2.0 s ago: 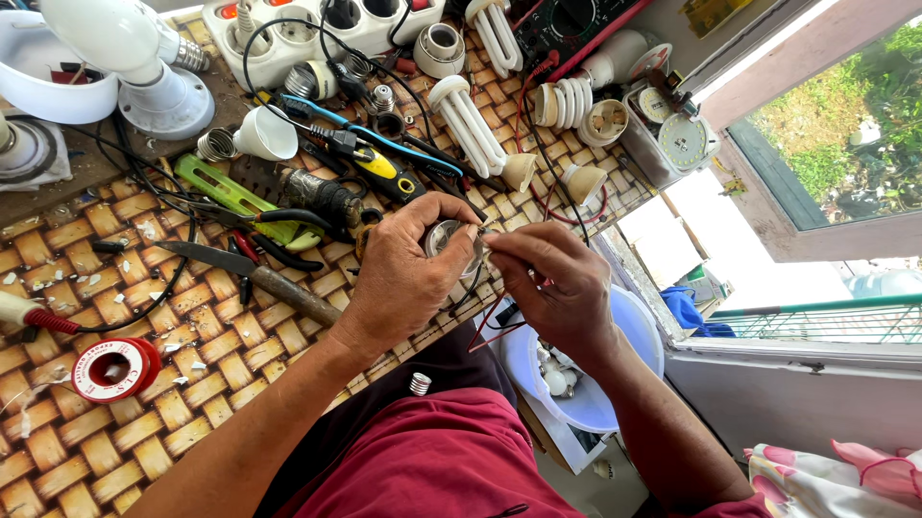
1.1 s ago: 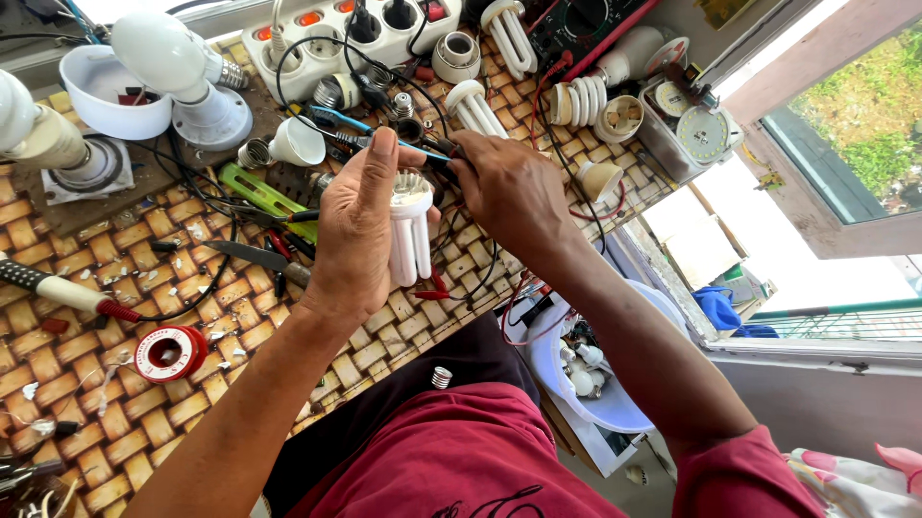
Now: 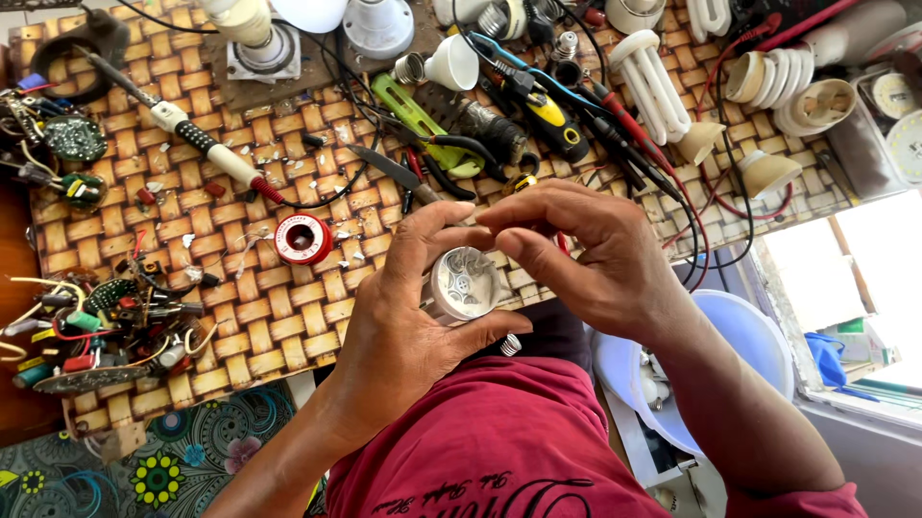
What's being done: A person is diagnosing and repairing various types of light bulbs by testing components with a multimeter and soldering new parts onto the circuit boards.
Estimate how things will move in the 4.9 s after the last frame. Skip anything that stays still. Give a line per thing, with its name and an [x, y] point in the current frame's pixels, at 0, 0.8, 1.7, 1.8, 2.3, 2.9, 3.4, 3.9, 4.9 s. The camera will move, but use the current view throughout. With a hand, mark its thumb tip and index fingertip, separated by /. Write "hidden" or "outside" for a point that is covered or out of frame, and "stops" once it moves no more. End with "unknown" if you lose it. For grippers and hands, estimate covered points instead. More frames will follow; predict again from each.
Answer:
white CFL tube with open round base: [462, 283] [344, 281] [355, 283] [356, 284] [355, 303] [365, 309] [365, 308] [369, 306] [381, 312]
black-handled needle-nose pliers: [439, 155] [439, 155] [486, 91] [483, 113] [467, 232] [445, 270] [452, 270] [458, 264] [452, 273]
left hand: [528, 330]/[464, 210] [345, 285]/[343, 247] [354, 269]/[357, 254] [358, 268]/[356, 257] [359, 283]/[359, 278] [374, 294]/[366, 288] [375, 294]/[368, 287] [372, 284]/[374, 278] [387, 285]/[385, 283]
right hand: [502, 236]/[480, 223] [475, 196]/[477, 181] [502, 98]/[509, 98] [496, 131]/[504, 145] [452, 259]/[468, 243] [439, 280]/[462, 273] [439, 280]/[475, 281] [448, 272]/[485, 279] [442, 280]/[463, 281]

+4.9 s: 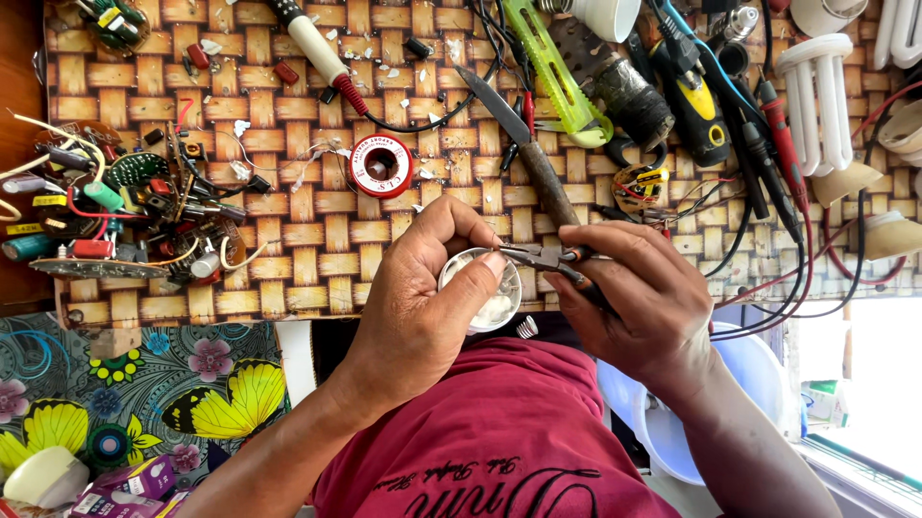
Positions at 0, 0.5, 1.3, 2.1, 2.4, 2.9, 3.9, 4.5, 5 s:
white CFL tube with open round base: [480, 289] [458, 274] [462, 272] [468, 286] [458, 282] [465, 289] [466, 299] [461, 292] [463, 287]
black-handled needle-nose pliers: [559, 262] [657, 202] [541, 249] [555, 270] [624, 257] [557, 294] [582, 279] [575, 282] [552, 282]
left hand: [496, 260]/[492, 256] [464, 243]/[463, 237] [474, 245]/[470, 238] [489, 244]/[483, 237] [471, 247]/[469, 244] [477, 257]/[477, 253] [474, 273]/[473, 265] [469, 263]/[475, 256] [482, 277]/[485, 260]
right hand: [551, 269]/[572, 275] [634, 207]/[622, 226] [537, 260]/[553, 263] [542, 277]/[564, 301] [596, 258]/[578, 268] [546, 315]/[558, 326] [566, 302]/[563, 301] [562, 301]/[569, 309] [541, 302]/[560, 303]

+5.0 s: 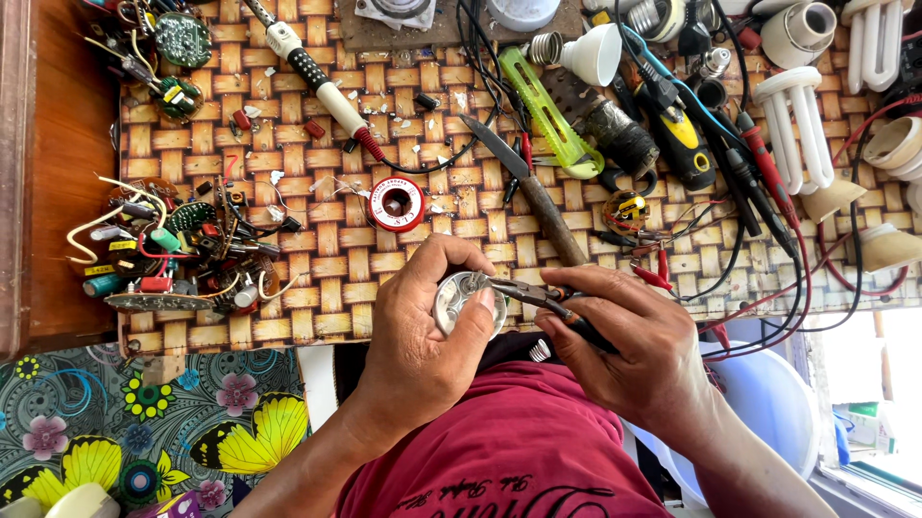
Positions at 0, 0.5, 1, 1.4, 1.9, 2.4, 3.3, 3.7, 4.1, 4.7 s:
white CFL tube with open round base: [470, 305] [472, 297] [459, 274] [467, 285] [469, 285] [470, 293] [476, 300] [479, 298] [456, 318] [469, 327]
black-handled needle-nose pliers: [550, 299] [556, 296] [575, 272] [546, 282] [550, 288] [563, 288] [554, 295] [564, 294] [632, 288] [557, 307]
left hand: [486, 296]/[488, 280] [488, 279]/[481, 273] [472, 267]/[480, 249] [475, 272]/[480, 250] [476, 270]/[482, 258] [476, 275]/[478, 263] [487, 276]/[487, 273] [493, 271]/[493, 268] [468, 284]/[468, 279] [492, 297]/[487, 288]
right hand: [540, 317]/[558, 319] [544, 300]/[563, 322] [562, 283]/[572, 297] [540, 295]/[560, 301] [541, 295]/[575, 315] [550, 300]/[568, 308] [541, 299]/[570, 320] [546, 295]/[573, 318] [595, 273]/[595, 282] [546, 317]/[566, 330]

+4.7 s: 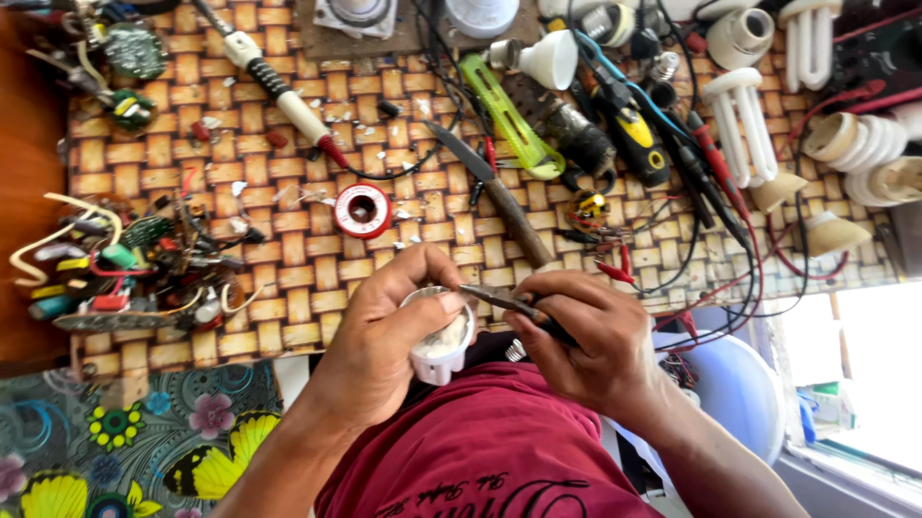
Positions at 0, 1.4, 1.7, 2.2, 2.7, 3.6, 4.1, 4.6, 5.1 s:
white CFL tube with open round base: [438, 329] [457, 269] [472, 279] [465, 288] [466, 295] [462, 297] [459, 296] [455, 271] [470, 287]
black-handled needle-nose pliers: [521, 305] hidden hidden [663, 211] stops
small round circuit board with yellow capacitor: [589, 210] [593, 200] [568, 224] [510, 285] [500, 296] [498, 300] [493, 298] [507, 255] hidden
left hand: [458, 299]/[454, 290] [502, 307]/[468, 231] [510, 322]/[493, 238] [522, 335]/[502, 247] [520, 348]/[497, 255] [513, 355]/[493, 260] [510, 356]/[490, 261] [463, 308]/[453, 235] [492, 329]/[467, 239]
right hand: [512, 316]/[533, 327] [604, 195]/[610, 187] [593, 248]/[598, 231] [558, 301]/[542, 283] [540, 314]/[527, 295] [530, 328]/[523, 301] [522, 321]/[522, 299] [502, 269]/[502, 252] [487, 260]/[487, 247]

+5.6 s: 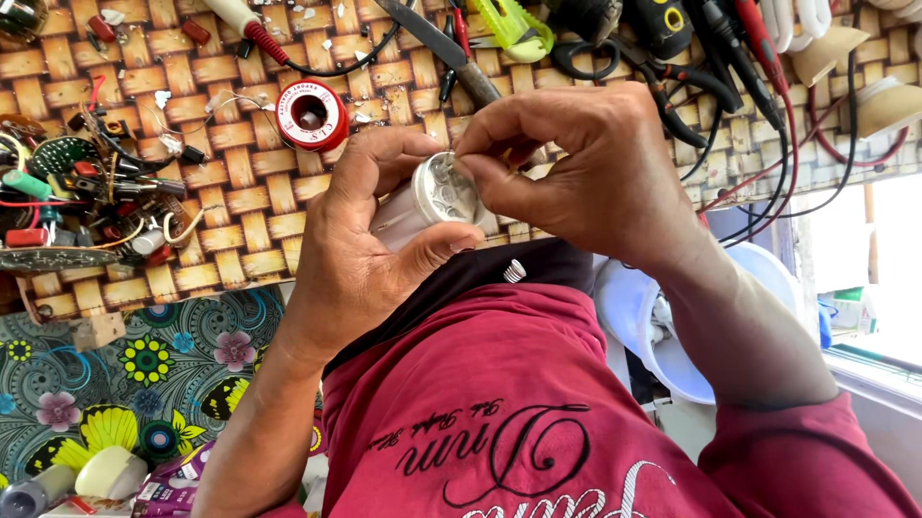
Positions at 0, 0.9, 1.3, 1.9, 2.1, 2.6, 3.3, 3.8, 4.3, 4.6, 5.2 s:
white CFL tube with open round base: [435, 197] [382, 196] [394, 199] [393, 220] [390, 219] [388, 225] [342, 240] [333, 221] [319, 227] [303, 226] [325, 236]
small round circuit board with yellow capacitor: hidden [488, 145] [485, 151] [430, 207] [422, 209] [412, 215] [339, 245] [338, 223] [335, 225] [318, 216] [313, 221]
left hand: [472, 238]/[430, 150] [436, 235]/[385, 152] [447, 239]/[386, 146] [466, 247]/[409, 164] [467, 243]/[408, 165] [450, 242]/[408, 173] [358, 274]/[335, 202] [357, 257]/[332, 175] [346, 260]/[328, 172] [347, 252]/[324, 164] [372, 266]/[341, 177]
right hand: [467, 159]/[470, 163] [467, 181]/[467, 123] [482, 167]/[488, 137] [451, 211]/[462, 197] [447, 209]/[456, 192] [433, 222]/[442, 195] [381, 287]/[361, 196] [384, 267]/[375, 176] [396, 264]/[382, 173] [385, 199]/[379, 125] [296, 233]/[299, 197]

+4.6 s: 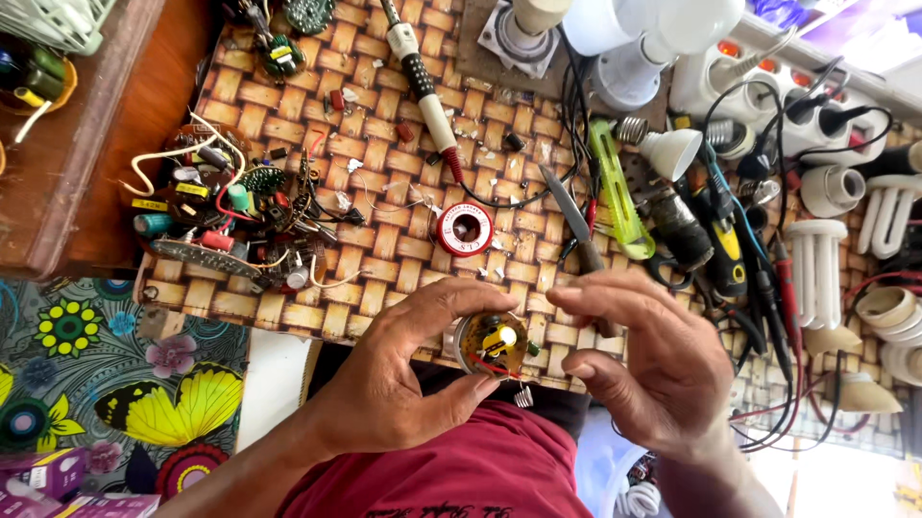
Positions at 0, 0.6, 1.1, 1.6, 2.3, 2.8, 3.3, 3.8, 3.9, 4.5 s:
white CFL tube with open round base: [470, 342] [475, 353] [480, 349] [479, 352] [498, 353] stops
small round circuit board with yellow capacitor: [494, 344] [499, 352] [510, 355] [508, 358] [501, 355] [501, 353] [503, 355] [503, 361] stops
left hand: [496, 378]/[512, 306] [505, 395]/[510, 315] [507, 401]/[513, 317] [507, 411]/[512, 317] [504, 399]/[508, 319] [498, 398]/[499, 315] [502, 399]/[503, 320] stops
right hand: [574, 366]/[569, 299] [509, 369]/[503, 333] [517, 373]/[521, 342] [516, 373]/[523, 344] [539, 360]/[532, 332] [548, 366]/[539, 353] [544, 362]/[541, 353] [548, 363]/[538, 356] [547, 363]/[537, 356] [544, 386]/[539, 374]

